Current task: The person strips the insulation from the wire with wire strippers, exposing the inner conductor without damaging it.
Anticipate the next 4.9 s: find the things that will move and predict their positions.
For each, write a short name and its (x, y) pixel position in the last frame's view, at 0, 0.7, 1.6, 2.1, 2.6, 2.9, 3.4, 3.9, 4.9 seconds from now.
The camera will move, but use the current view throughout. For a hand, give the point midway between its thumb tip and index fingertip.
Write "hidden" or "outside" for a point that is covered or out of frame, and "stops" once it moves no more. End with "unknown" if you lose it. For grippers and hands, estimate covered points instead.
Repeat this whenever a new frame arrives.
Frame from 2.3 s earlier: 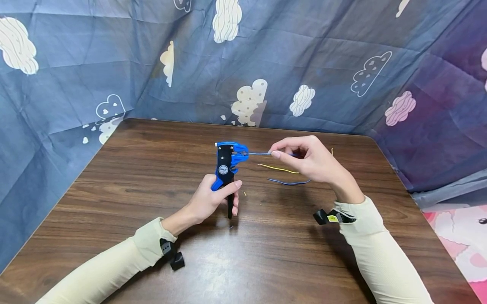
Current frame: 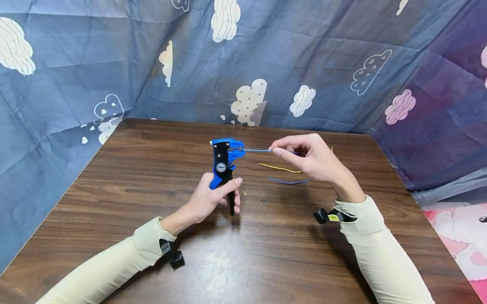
blue wire: (270, 151) (269, 155) (269, 155) (265, 158) (267, 156) (270, 152) (272, 151) (269, 160) (269, 161)
left hand: (246, 186) (241, 191) (239, 192) (233, 193) (239, 191) (248, 184) (249, 184) (245, 192) (242, 195)
right hand: (282, 152) (281, 156) (281, 156) (278, 159) (279, 157) (282, 153) (283, 152) (281, 161) (281, 163)

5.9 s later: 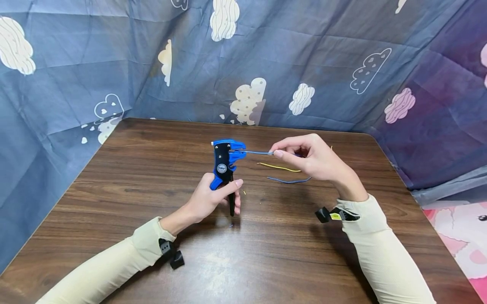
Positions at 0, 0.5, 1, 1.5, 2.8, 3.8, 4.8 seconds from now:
blue wire: (271, 154) (272, 155) (271, 156) (269, 157) (274, 151) (270, 157) (264, 161)
left hand: (247, 187) (242, 190) (240, 190) (237, 191) (237, 171) (245, 190) (239, 190)
right hand: (282, 154) (283, 156) (283, 158) (282, 160) (286, 154) (282, 159) (277, 163)

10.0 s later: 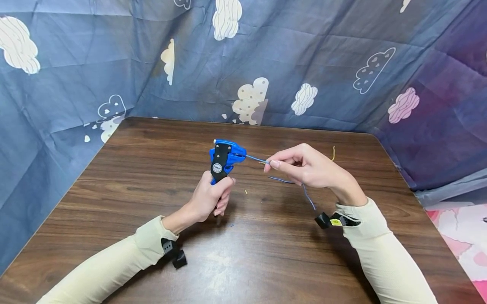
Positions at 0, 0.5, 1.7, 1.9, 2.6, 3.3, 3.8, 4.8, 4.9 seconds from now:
blue wire: (267, 163) (271, 163) (268, 152) (267, 153) (266, 153) (265, 154) (264, 156) (276, 147) (277, 147)
left hand: (237, 189) (249, 188) (247, 186) (247, 186) (244, 188) (240, 189) (235, 188) (246, 184) (246, 184)
right hand: (278, 169) (281, 168) (279, 155) (279, 155) (279, 155) (279, 155) (278, 158) (286, 149) (287, 149)

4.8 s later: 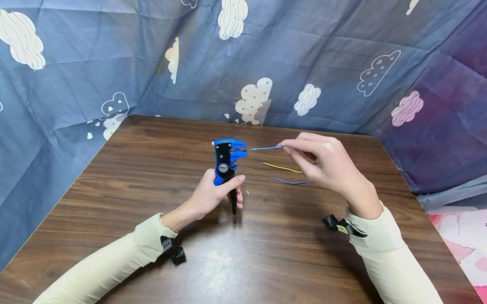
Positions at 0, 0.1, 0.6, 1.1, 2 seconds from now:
blue and black wire stripper: (224, 167) (224, 167) (222, 166) (225, 167) (205, 153)
blue wire: (280, 147) (281, 147) (282, 148) (284, 151) (285, 158)
left hand: (249, 184) (249, 184) (248, 182) (250, 183) (225, 157)

